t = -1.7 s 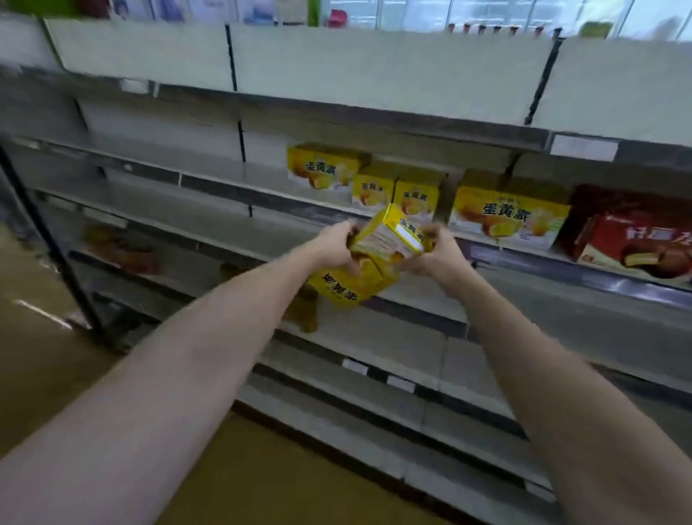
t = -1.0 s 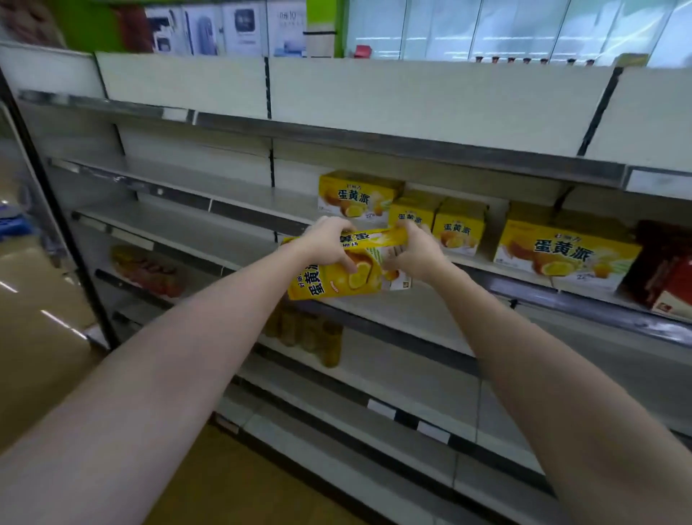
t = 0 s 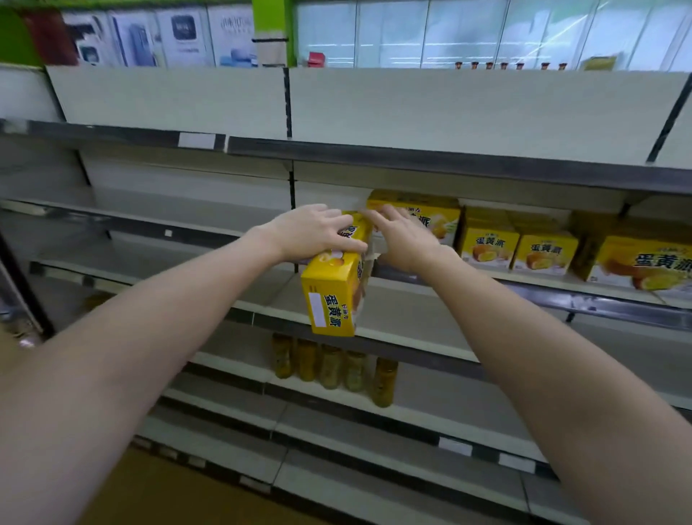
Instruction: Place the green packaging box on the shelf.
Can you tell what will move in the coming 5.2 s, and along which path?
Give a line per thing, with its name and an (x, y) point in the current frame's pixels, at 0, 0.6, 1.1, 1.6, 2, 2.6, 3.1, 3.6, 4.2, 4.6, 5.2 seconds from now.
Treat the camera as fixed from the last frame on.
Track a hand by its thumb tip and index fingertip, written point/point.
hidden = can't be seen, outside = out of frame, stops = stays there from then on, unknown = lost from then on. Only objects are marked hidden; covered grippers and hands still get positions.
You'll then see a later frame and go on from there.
yellow egg-yolk pie box: (338, 276) (356, 257) (394, 234) (398, 233) (400, 230) (401, 231) (401, 231) (402, 231) (402, 228) (402, 228) hidden
left hand: (327, 265)/(364, 245) (343, 238)/(388, 230) (378, 220)/(398, 210) (375, 223)/(394, 202) (385, 220)/(395, 199) (387, 227)/(397, 198) (388, 227)/(399, 197) (390, 228)/(401, 197) (410, 224)/(419, 229) (521, 360)/(519, 367) outside
right hand: (378, 258)/(364, 209) (396, 250)/(379, 207) (413, 240)/(421, 201) (414, 236)/(422, 205) (417, 234)/(425, 206) (420, 233)/(429, 216) (424, 232)/(427, 212) (427, 228)/(431, 204) (458, 239)/(462, 232) (567, 415)/(574, 421) outside

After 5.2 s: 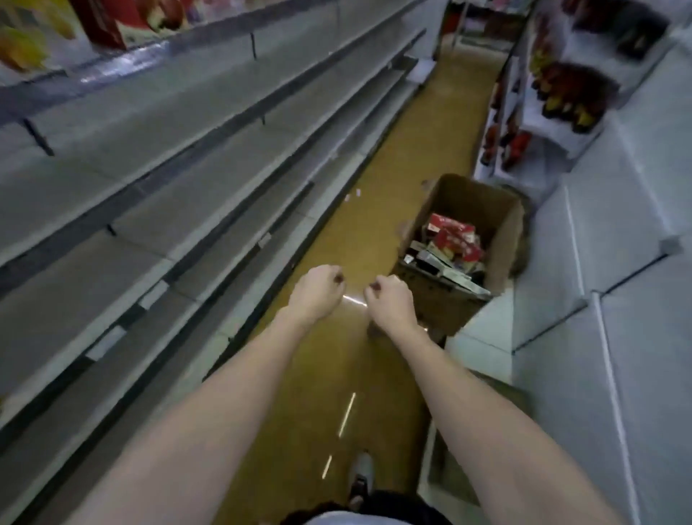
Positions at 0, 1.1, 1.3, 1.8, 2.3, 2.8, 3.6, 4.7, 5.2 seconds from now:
dark green pie box: (446, 271) (446, 271) (446, 271) (445, 271) (438, 265) (439, 237) (418, 221) (106, 376) outside
dark green pie box: hidden hidden hidden hidden (461, 271) (471, 229) (445, 208) (152, 328) outside
left hand: (342, 281)/(341, 285) (440, 246)/(443, 244) (440, 255)/(439, 250) (449, 271)/(442, 264) (441, 253)/(434, 258) (447, 227)/(439, 237) (436, 200)/(415, 204) (104, 371)/(23, 351) outside
right hand: (366, 286)/(371, 291) (460, 259)/(463, 254) (457, 261)/(457, 261) (454, 270)/(462, 268) (463, 277)/(467, 257) (472, 231)/(483, 226) (438, 204)/(439, 202) (128, 328)/(104, 290) outside

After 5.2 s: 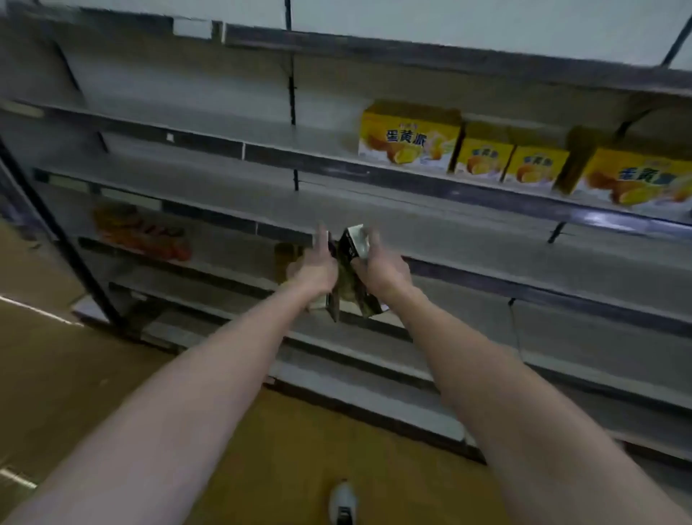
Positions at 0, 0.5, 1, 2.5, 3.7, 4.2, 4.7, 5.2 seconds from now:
dark green pie box: (328, 276) (295, 148) (279, 119) (304, 121) (317, 125) (327, 124) (333, 122) (327, 116)
dark green pie box: (361, 271) (320, 134) (318, 119) (326, 119) (305, 94) (314, 93) (323, 92) (310, 87)
left hand: (330, 252)/(318, 218) (293, 105)/(286, 97) (289, 93)/(287, 77) (297, 120)/(297, 97) (305, 122)/(305, 95) (314, 118)/(311, 96) (322, 114)/(316, 87) (299, 108)/(298, 81)
right hand: (358, 257)/(367, 228) (313, 109)/(326, 101) (310, 94)/(317, 88) (326, 111)/(324, 98) (319, 126)/(329, 108) (328, 124)/(343, 104) (338, 116)/(354, 90) (333, 116)/(345, 95)

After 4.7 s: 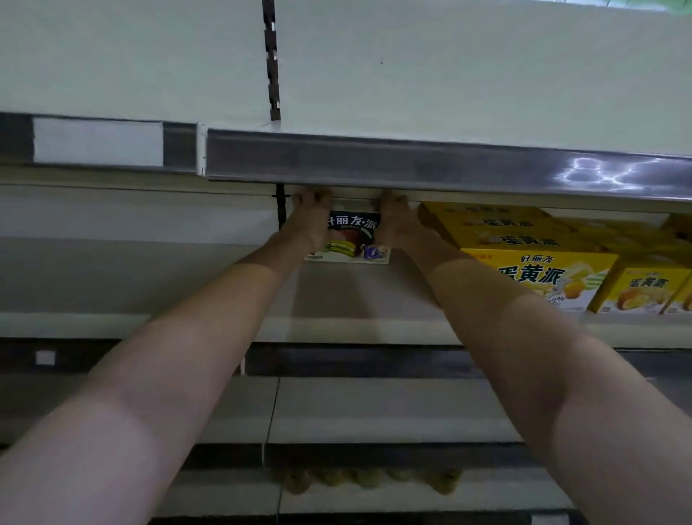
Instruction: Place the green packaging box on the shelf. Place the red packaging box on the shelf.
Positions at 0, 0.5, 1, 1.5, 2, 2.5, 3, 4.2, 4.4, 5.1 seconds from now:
left hand: (347, 236)/(326, 194) (316, 237)/(307, 194) (392, 283)/(399, 275) outside outside unknown
right hand: (370, 234)/(386, 192) (379, 245)/(393, 209) (434, 281)/(435, 272) outside unknown

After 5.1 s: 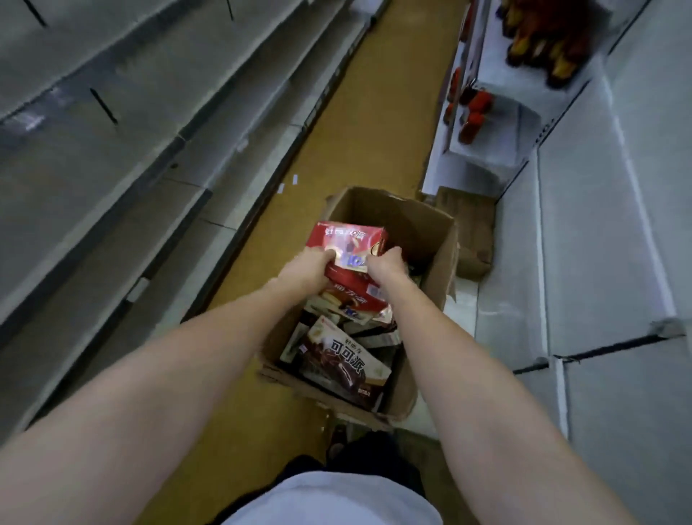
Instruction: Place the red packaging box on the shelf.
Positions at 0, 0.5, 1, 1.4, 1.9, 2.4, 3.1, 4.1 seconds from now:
red chocolate pie box: (348, 245) (180, 261) outside outside hidden hidden hidden hidden
red chocolate pie box: (355, 292) (194, 340) outside outside hidden hidden hidden hidden
left hand: (332, 284)/(334, 262) (164, 333)/(167, 306) outside outside unknown
right hand: (369, 256)/(388, 255) (225, 272)/(257, 250) outside outside unknown

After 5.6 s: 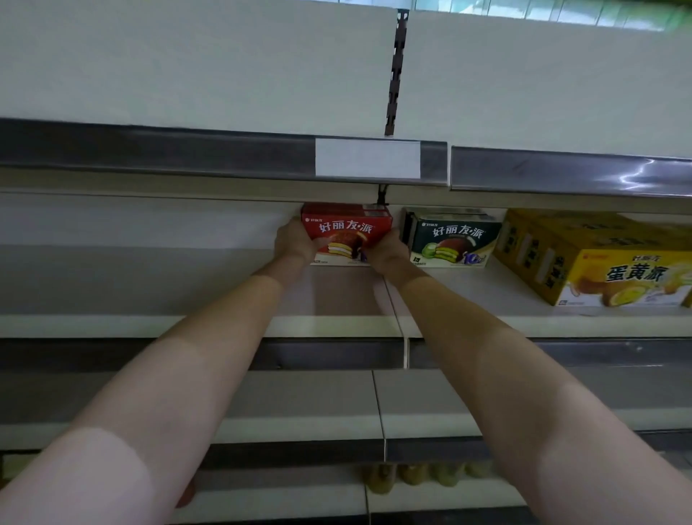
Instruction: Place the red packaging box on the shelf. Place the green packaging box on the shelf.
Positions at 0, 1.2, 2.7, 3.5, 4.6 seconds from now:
red chocolate pie box: (345, 238) (360, 249) hidden hidden hidden
red chocolate pie box: (345, 210) (361, 216) hidden hidden hidden
left hand: (333, 238)/(310, 226) (540, 284)/(548, 294) outside unknown
right hand: (367, 244)/(384, 235) (627, 317)/(610, 314) unknown

